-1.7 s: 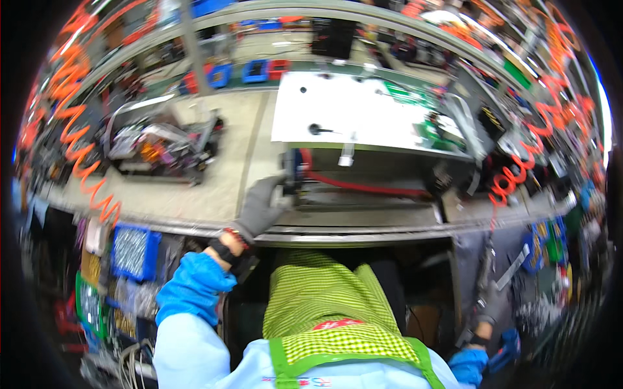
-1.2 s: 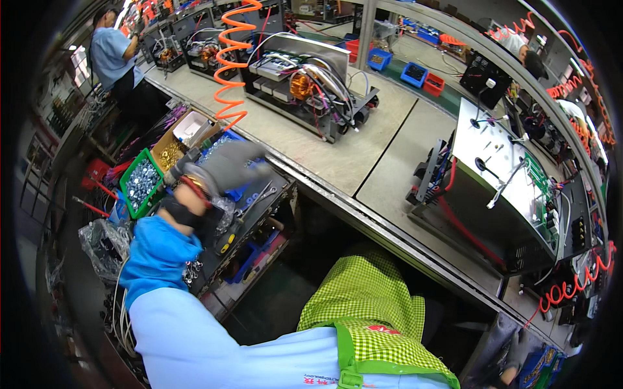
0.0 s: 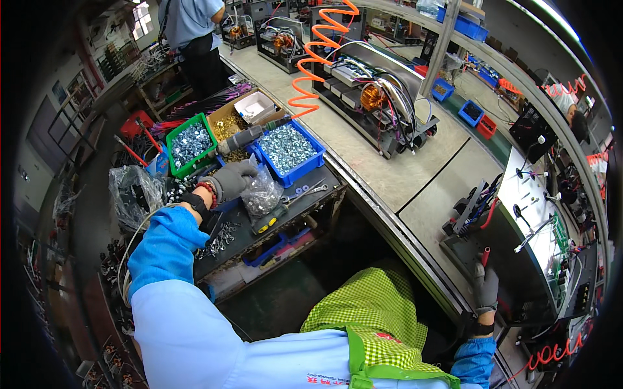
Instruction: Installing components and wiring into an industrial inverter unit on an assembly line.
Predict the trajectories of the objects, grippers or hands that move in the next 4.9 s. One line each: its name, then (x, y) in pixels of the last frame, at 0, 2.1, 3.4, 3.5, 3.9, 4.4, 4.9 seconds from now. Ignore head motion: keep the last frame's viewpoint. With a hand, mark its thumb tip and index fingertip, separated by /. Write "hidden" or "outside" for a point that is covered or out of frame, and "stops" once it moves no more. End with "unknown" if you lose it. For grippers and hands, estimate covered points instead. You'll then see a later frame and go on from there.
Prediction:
thick red hose: (485, 263) (490, 314) (480, 304) (480, 305) (479, 292) (486, 290) (481, 296)
left hand: (249, 180)/(256, 176) (469, 274)/(475, 269) (462, 268)/(464, 263) (461, 267)/(461, 262) (471, 238)/(474, 226) (479, 231)/(476, 230) (455, 246)/(458, 239)
right hand: (478, 267)/(481, 257) (462, 289)/(466, 291) (453, 272)/(463, 277) (455, 271)/(461, 277) (457, 254)/(455, 255) (449, 251)/(452, 245) (451, 253)/(454, 251)

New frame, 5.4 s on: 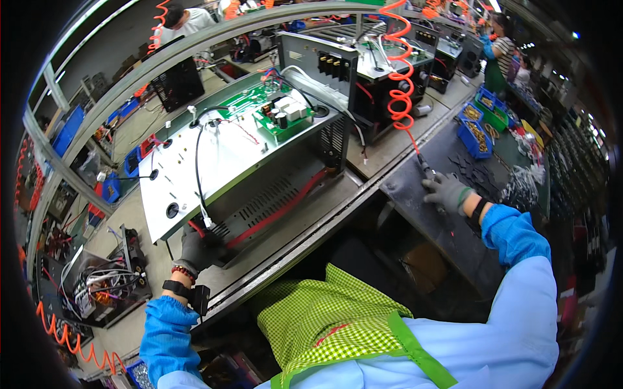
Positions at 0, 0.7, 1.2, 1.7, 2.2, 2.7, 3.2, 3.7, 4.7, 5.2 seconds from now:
gray pneumatic screwdriver: (433, 185) (389, 225) (295, 288) (290, 294) (279, 303) (268, 311) (267, 313) (267, 309) (284, 298) (294, 286)
left hand: (222, 250)/(218, 244) (218, 251)/(211, 222) (218, 251)/(217, 242) (218, 250)/(220, 241) (217, 248)/(220, 240) (217, 243)/(216, 239) (218, 242)/(215, 238) (222, 234)/(211, 241) (233, 229)/(228, 240) (235, 227)/(231, 238)
right hand: (442, 207)/(427, 201) (401, 215)/(388, 201) (301, 289)/(302, 294) (293, 304)/(292, 302) (285, 300)/(279, 315) (266, 308)/(267, 324) (262, 307)/(263, 322) (264, 298)/(267, 320) (264, 291)/(277, 310) (266, 286)/(292, 303)

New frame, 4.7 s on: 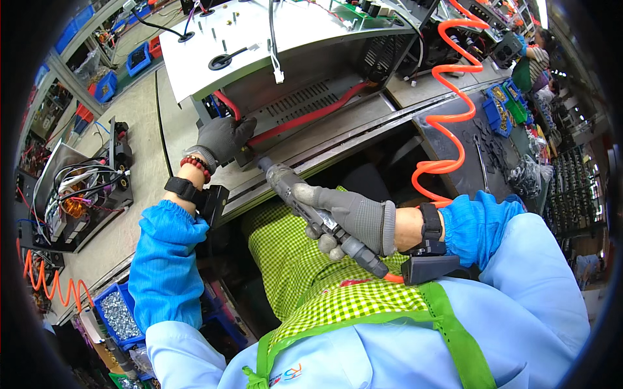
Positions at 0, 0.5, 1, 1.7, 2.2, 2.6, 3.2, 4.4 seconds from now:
metal inverter chassis with white panel: (287, 53) (287, 53) (287, 53) (287, 53) (287, 53) (287, 53) (295, 66) (261, 83)
thick red hose: (311, 117) (311, 117) (311, 117) (311, 117) (315, 114) (303, 103) stops
gray pneumatic screwdriver: (311, 206) (326, 192) (322, 157) (339, 163) (465, 176) (466, 161) (466, 161) hidden
left hand: (253, 122)/(240, 137) (255, 120)/(243, 136) (258, 113)/(243, 135) (250, 123)/(238, 138) (317, 128)/(308, 114) (298, 112)/(290, 102) (251, 152)/(222, 145) (168, 220)/(170, 235)
right hand: (299, 187)/(302, 219) (305, 180)/(327, 210) (276, 182)/(316, 170) (345, 201)/(354, 187) (483, 166)/(472, 160) (447, 139)/(438, 132) (389, 76)/(390, 65) outside

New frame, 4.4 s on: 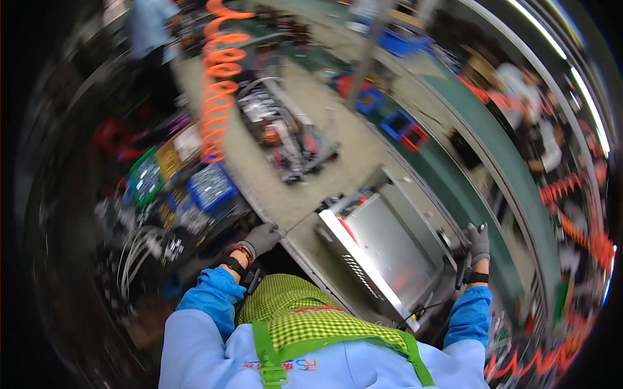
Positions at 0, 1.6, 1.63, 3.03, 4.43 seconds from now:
black air compressor: hidden (132, 286) (132, 286) (139, 288) (203, 347)
left hand: (283, 233)/(274, 227) (145, 300)/(134, 286) (146, 301)/(135, 287) (139, 305)/(140, 298) (163, 265)/(190, 272)
right hand: (470, 225)/(473, 223) (137, 282)/(142, 274) (137, 289)/(142, 280) (147, 267)/(154, 268) (283, 364)/(265, 335)

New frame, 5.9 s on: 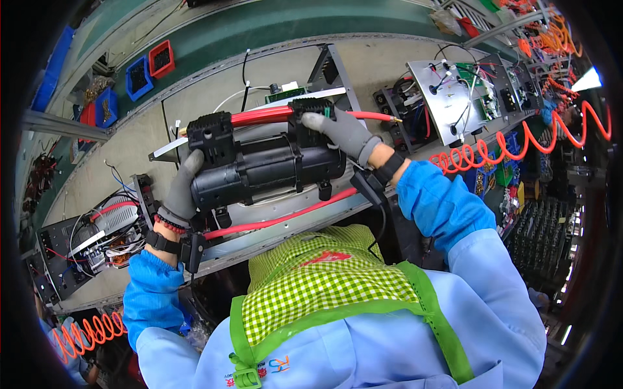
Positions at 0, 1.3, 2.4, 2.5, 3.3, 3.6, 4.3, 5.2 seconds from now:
black air compressor: (265, 158) (274, 188) (266, 197) (266, 197) (262, 183) (260, 176) (267, 167) (257, 174)
left hand: (197, 152)/(215, 143) (226, 176)/(239, 184) (233, 199)/(230, 198) (232, 199)/(231, 198) (159, 253)/(164, 227) (205, 336)/(201, 335) (168, 308)/(166, 309) (248, 248)/(242, 241)
right hand: (304, 118)/(306, 119) (301, 153)/(314, 159) (303, 183)/(312, 155) (295, 183)/(304, 155) (229, 165)/(260, 157) (234, 159)/(258, 148) (244, 143)/(265, 136) (234, 156)/(255, 141)

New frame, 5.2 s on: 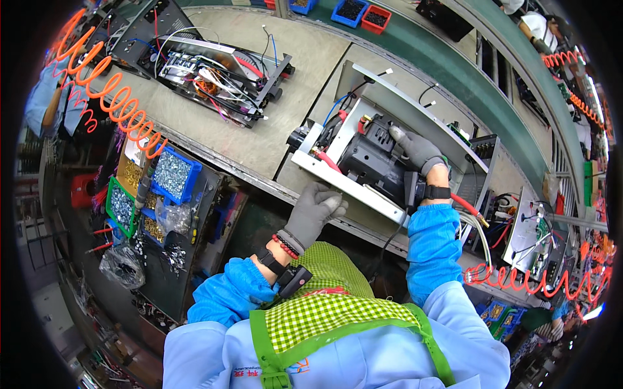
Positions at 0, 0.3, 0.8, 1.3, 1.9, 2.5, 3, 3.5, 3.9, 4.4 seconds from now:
left hand: (339, 199)/(334, 190) (341, 192)/(335, 189) (338, 190)/(339, 188) (338, 191)/(347, 197) (341, 192)/(349, 197) (343, 194)/(343, 193) (343, 194)/(340, 188) (347, 193)/(349, 194) (341, 189)/(350, 198) (350, 194)/(344, 185)

